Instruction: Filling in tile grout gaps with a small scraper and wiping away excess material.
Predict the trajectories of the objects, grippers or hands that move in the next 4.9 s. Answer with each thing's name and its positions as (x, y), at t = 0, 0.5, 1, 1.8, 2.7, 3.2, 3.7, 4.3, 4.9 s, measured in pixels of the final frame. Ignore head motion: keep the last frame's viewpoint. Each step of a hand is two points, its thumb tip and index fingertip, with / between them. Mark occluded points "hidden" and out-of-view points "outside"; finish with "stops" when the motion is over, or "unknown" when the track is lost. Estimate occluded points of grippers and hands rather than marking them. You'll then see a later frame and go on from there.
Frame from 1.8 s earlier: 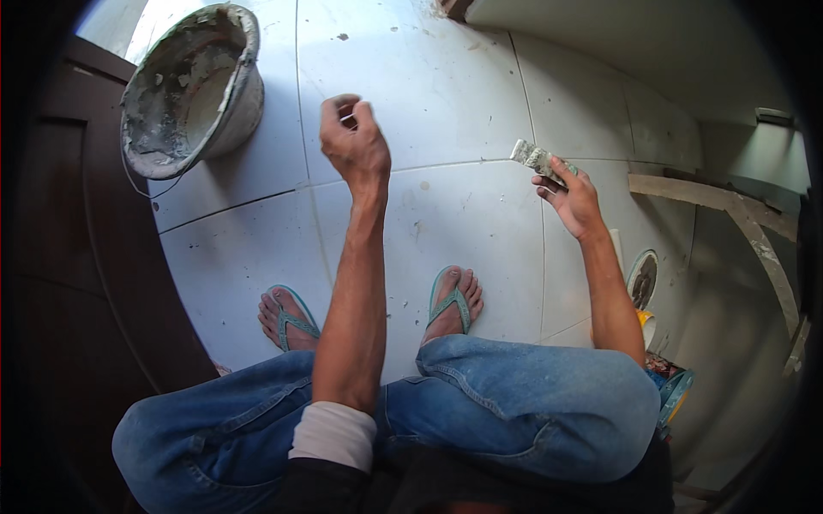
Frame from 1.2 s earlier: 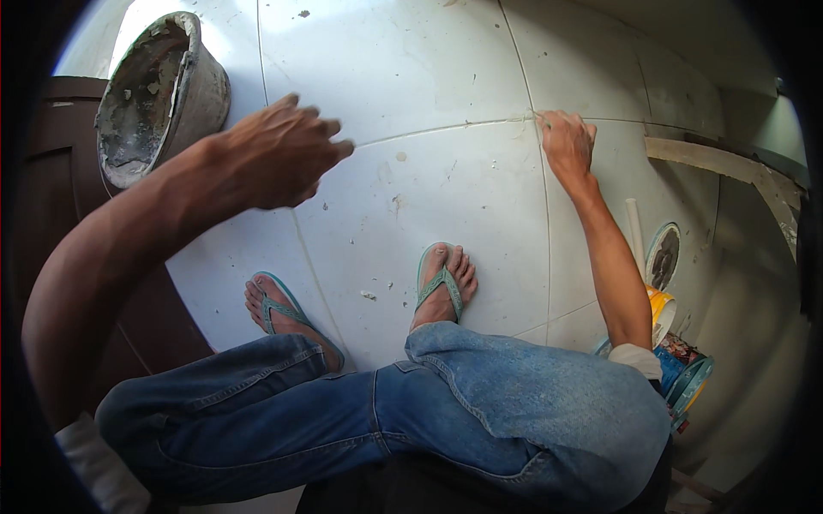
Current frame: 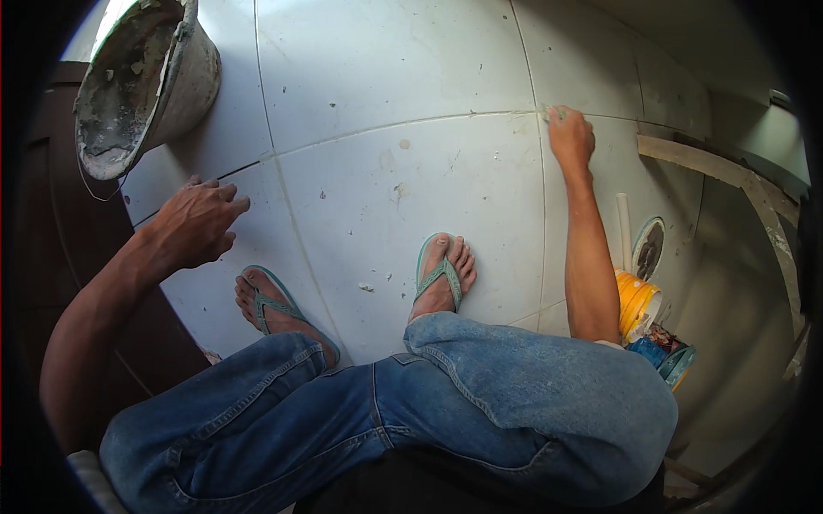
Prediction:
small grout-covered scraper with green handle: (554, 116) (553, 122) (546, 151) (517, 142) (503, 145) (515, 121) (535, 125) (526, 132) (497, 135)
left hand: (224, 239)/(235, 209) (225, 234)/(236, 203) (225, 229)/(237, 198) (234, 220)/(243, 196) (226, 223)/(237, 197) (229, 221)/(236, 197) (240, 209)/(247, 187) (229, 227)/(240, 199) (232, 225)/(240, 203)
right hand: (548, 111)/(552, 116) (539, 116)/(541, 126) (545, 140)/(541, 144) (530, 139)/(519, 127) (505, 145)/(500, 130) (511, 114)/(519, 120) (540, 121)/(536, 124) (522, 132)/(515, 116) (500, 137)/(494, 118)

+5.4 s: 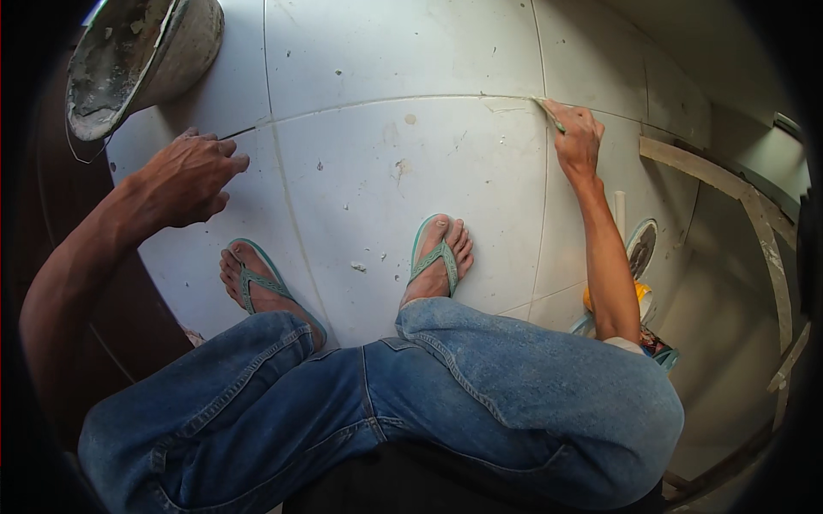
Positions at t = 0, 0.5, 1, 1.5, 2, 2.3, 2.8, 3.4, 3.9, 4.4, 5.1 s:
small grout-covered scraper with green handle: (552, 117) (556, 119) (544, 123) (541, 106) (542, 107) (569, 127) (552, 104) (536, 101) (521, 95) (520, 112) (475, 108)
left hand: (216, 195)/(229, 169) (219, 193)/(230, 167) (220, 193)/(235, 164) (214, 187)/(228, 162) (221, 183)/(232, 161) (228, 181)/(239, 158) (216, 186)/(231, 160) (222, 190)/(235, 164) (221, 192)/(231, 169) (224, 187)/(235, 163) (216, 198)/(226, 170)
right hand: (558, 125)/(543, 105) (562, 124)/(547, 109) (552, 125)/(536, 107) (555, 118)/(540, 95) (546, 114)/(533, 97) (564, 126)/(566, 123) (555, 103)/(555, 104) (546, 100)/(545, 101) (530, 94)/(529, 96) (527, 113)/(526, 115) (477, 113)/(479, 107)

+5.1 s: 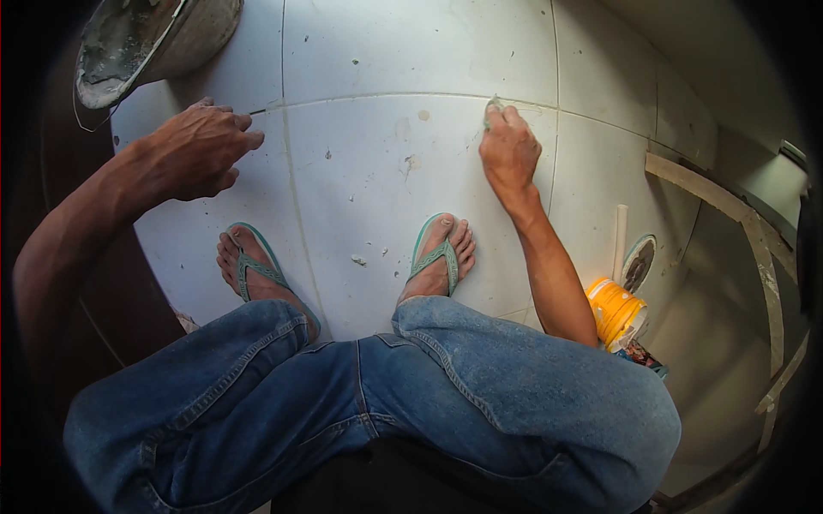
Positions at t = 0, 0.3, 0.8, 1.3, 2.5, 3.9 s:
small grout-covered scraper with green handle: (492, 111) (559, 132) (468, 112) (499, 117) (498, 139) (495, 112)
left hand: (220, 177)/(234, 148) (228, 167)/(236, 144) stops
right hand: (494, 116)/(496, 110) (568, 133)/(571, 136) (485, 122)/(479, 109) (502, 126)/(487, 107) (512, 147)/(496, 122) (500, 121)/(495, 107)

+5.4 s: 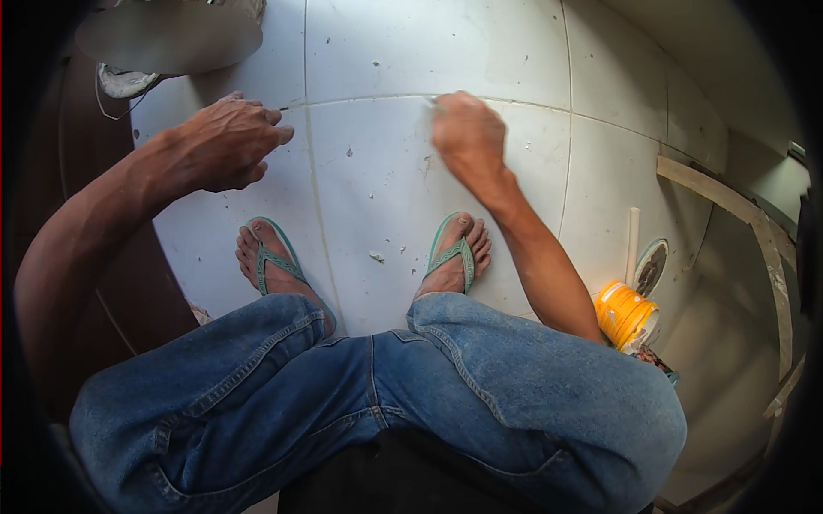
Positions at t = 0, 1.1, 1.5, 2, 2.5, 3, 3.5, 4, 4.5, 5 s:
small grout-covered scraper with green handle: (436, 107) (514, 123) (511, 131) (553, 118) (425, 120) (501, 118) (488, 98) (478, 126) (453, 153) (423, 212)
left hand: (255, 166)/(270, 137) (250, 166)/(260, 146) (247, 172)/(260, 146) (246, 166)/(255, 148) (257, 169)/(271, 142) (245, 171)/(258, 146) (240, 176)/(247, 157) (246, 176)/(253, 154) (250, 171)/(259, 147) (308, 158)/(341, 114)
right hand: (450, 113)/(447, 113) (514, 130)/(500, 108) (520, 137)/(502, 116) (544, 126)/(539, 109) (436, 121)/(433, 125) (508, 122)/(506, 112) (494, 107)/(479, 88) (492, 127)/(474, 113) (456, 160)/(451, 153) (430, 211)/(430, 214)

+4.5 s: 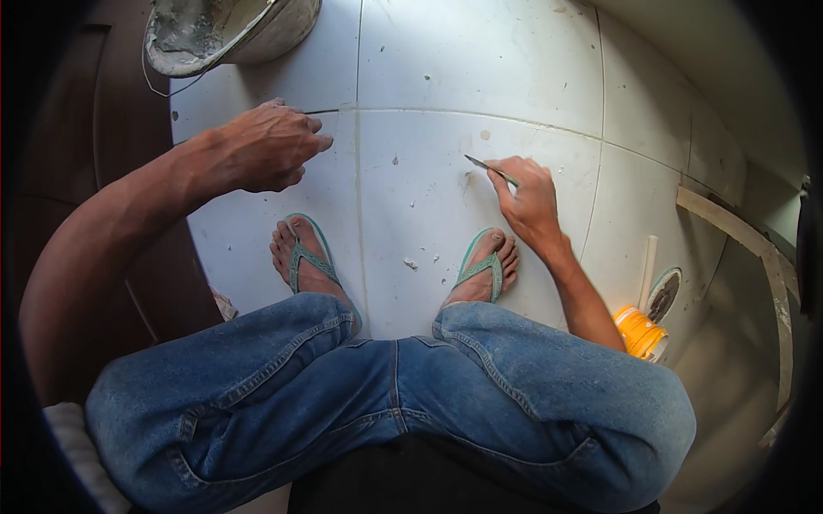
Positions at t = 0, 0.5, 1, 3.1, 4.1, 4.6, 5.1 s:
small grout-covered scraper with green handle: (490, 170) (457, 224) stops
left hand: (293, 170)/(304, 147) (350, 162)/(384, 123) (340, 179)/(370, 130) (450, 157)/(494, 133) (380, 152)/(435, 119) (434, 152)/(487, 131) (508, 155)/(561, 142)
right hand: (493, 177)/(488, 170) (464, 224)/(463, 227) (463, 225)/(462, 228) (463, 229)/(463, 230) (466, 228)/(466, 230) (471, 225)/(467, 230) (464, 229)/(466, 232)

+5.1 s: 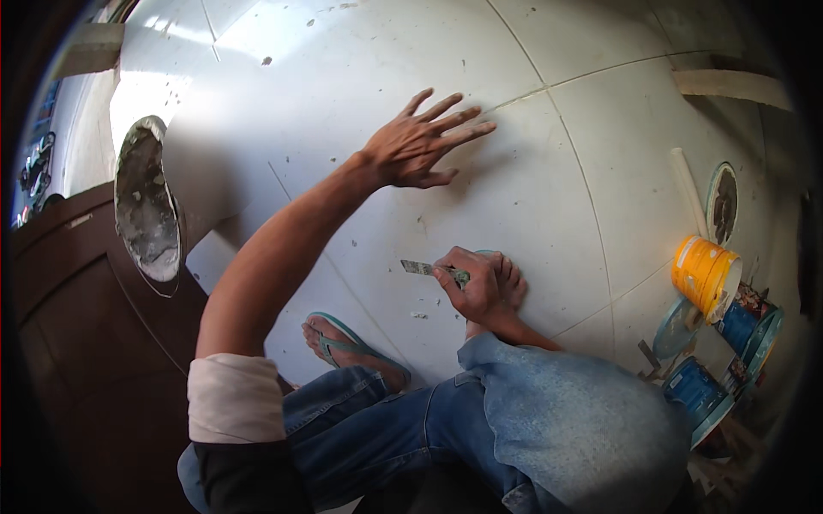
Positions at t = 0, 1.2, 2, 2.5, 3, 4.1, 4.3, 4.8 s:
small grout-covered scraper with green handle: (432, 270) (433, 271) (434, 266) (448, 257) stops
left hand: (453, 170)/(493, 125) (438, 180)/(476, 137) (308, 228)/(329, 187) (228, 269)/(176, 232) (194, 309)/(154, 303) (343, 273)/(315, 226) (348, 282)/(320, 235) (366, 318)/(342, 273)
right hand: (437, 272)/(442, 272) (437, 273)/(444, 273) (440, 267)/(443, 268) (453, 256)/(458, 260) (459, 251)/(464, 260) stops

